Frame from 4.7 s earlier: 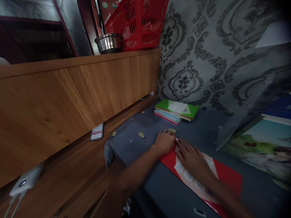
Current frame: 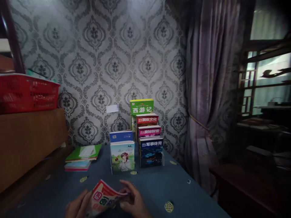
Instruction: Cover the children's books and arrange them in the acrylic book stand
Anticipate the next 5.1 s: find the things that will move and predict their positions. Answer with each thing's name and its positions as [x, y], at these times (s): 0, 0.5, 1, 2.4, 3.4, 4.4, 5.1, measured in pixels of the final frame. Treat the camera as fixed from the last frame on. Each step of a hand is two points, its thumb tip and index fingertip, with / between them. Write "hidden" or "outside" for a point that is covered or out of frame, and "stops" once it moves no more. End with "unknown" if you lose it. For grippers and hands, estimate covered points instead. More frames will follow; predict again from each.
red-bordered children's picture puzzle book: [105, 200] [102, 192] [101, 211] outside stops
right hand: [121, 205]/[118, 181] [118, 209]/[112, 199] [114, 209]/[114, 212] [104, 189]/[104, 185] [115, 186]/[112, 183] [114, 187]/[113, 185] [118, 200]/[114, 193]

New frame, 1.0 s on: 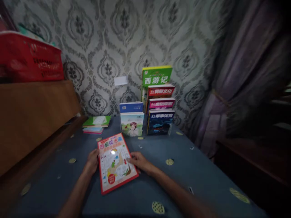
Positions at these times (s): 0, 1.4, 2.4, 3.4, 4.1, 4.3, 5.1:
red-bordered children's picture puzzle book: [115, 161] [117, 167] stops
left hand: [103, 149]/[101, 152] [106, 152]/[108, 150] [119, 150]/[125, 143] [102, 152]/[105, 148] [118, 148]/[121, 146] stops
right hand: [125, 161]/[125, 163] [117, 148]/[116, 146] [125, 147]/[123, 145] [124, 148]/[124, 147] [128, 156]/[124, 152] [130, 162]/[125, 159] [139, 184]/[133, 184]

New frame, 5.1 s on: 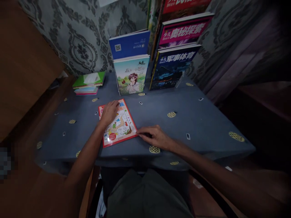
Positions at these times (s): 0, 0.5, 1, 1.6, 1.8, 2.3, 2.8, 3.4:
red-bordered children's picture puzzle book: [117, 122] [117, 122] [117, 122] [116, 122] [116, 121] [117, 117] [116, 109] [118, 108]
left hand: [118, 106]/[120, 104] [108, 117]/[109, 111] [104, 123]/[103, 116] [105, 118]/[102, 117] [104, 118]/[103, 116] [103, 110]/[107, 110] [98, 103]/[102, 104] [102, 41]/[102, 39]
right hand: [140, 135]/[134, 134] [140, 134]/[135, 135] [138, 133]/[132, 132] [131, 129]/[127, 125] [128, 122]/[124, 116] [121, 105]/[120, 106] [128, 101]/[125, 95] [131, 105]/[125, 100]

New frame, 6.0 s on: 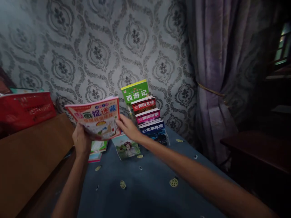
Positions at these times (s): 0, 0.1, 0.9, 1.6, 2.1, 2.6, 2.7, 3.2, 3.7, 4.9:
red-bordered children's picture puzzle book: [98, 123] [100, 110] [115, 116] [118, 118] [119, 119] [118, 120] [118, 120] [119, 121] [115, 117] [116, 113]
left hand: [80, 123]/[88, 120] [80, 109]/[89, 106] [103, 115]/[108, 117] [109, 122]/[110, 125] [113, 127]/[113, 128] [109, 125]/[109, 122] [109, 125]/[110, 123] [110, 125]/[111, 125] [104, 117]/[106, 117] [105, 111]/[106, 110]
right hand: [115, 120]/[114, 122] [116, 107]/[114, 107] unknown

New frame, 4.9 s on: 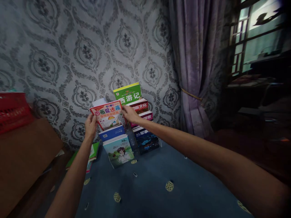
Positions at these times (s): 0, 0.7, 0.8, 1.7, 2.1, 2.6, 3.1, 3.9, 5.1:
left hand: [96, 114]/[96, 114] [98, 121]/[101, 122] [98, 121]/[101, 122] [100, 122]/[103, 128] [99, 124]/[101, 130] [98, 126]/[101, 131] [98, 126]/[102, 129] [97, 127]/[100, 132] [95, 129]/[98, 131]
right hand: [122, 111]/[119, 111] [121, 121]/[119, 118] [121, 121]/[119, 118] unknown

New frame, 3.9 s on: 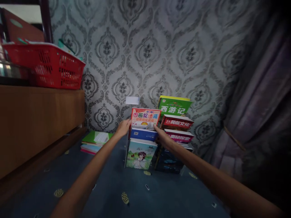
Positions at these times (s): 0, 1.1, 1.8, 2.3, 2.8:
left hand: [131, 120]/[131, 126] [130, 122]/[130, 125] [137, 125]/[137, 129] [134, 125]/[137, 129] unknown
right hand: [152, 124]/[149, 129] [157, 126]/[153, 125] [157, 132]/[154, 136] [156, 131]/[152, 134] [158, 133]/[150, 133]

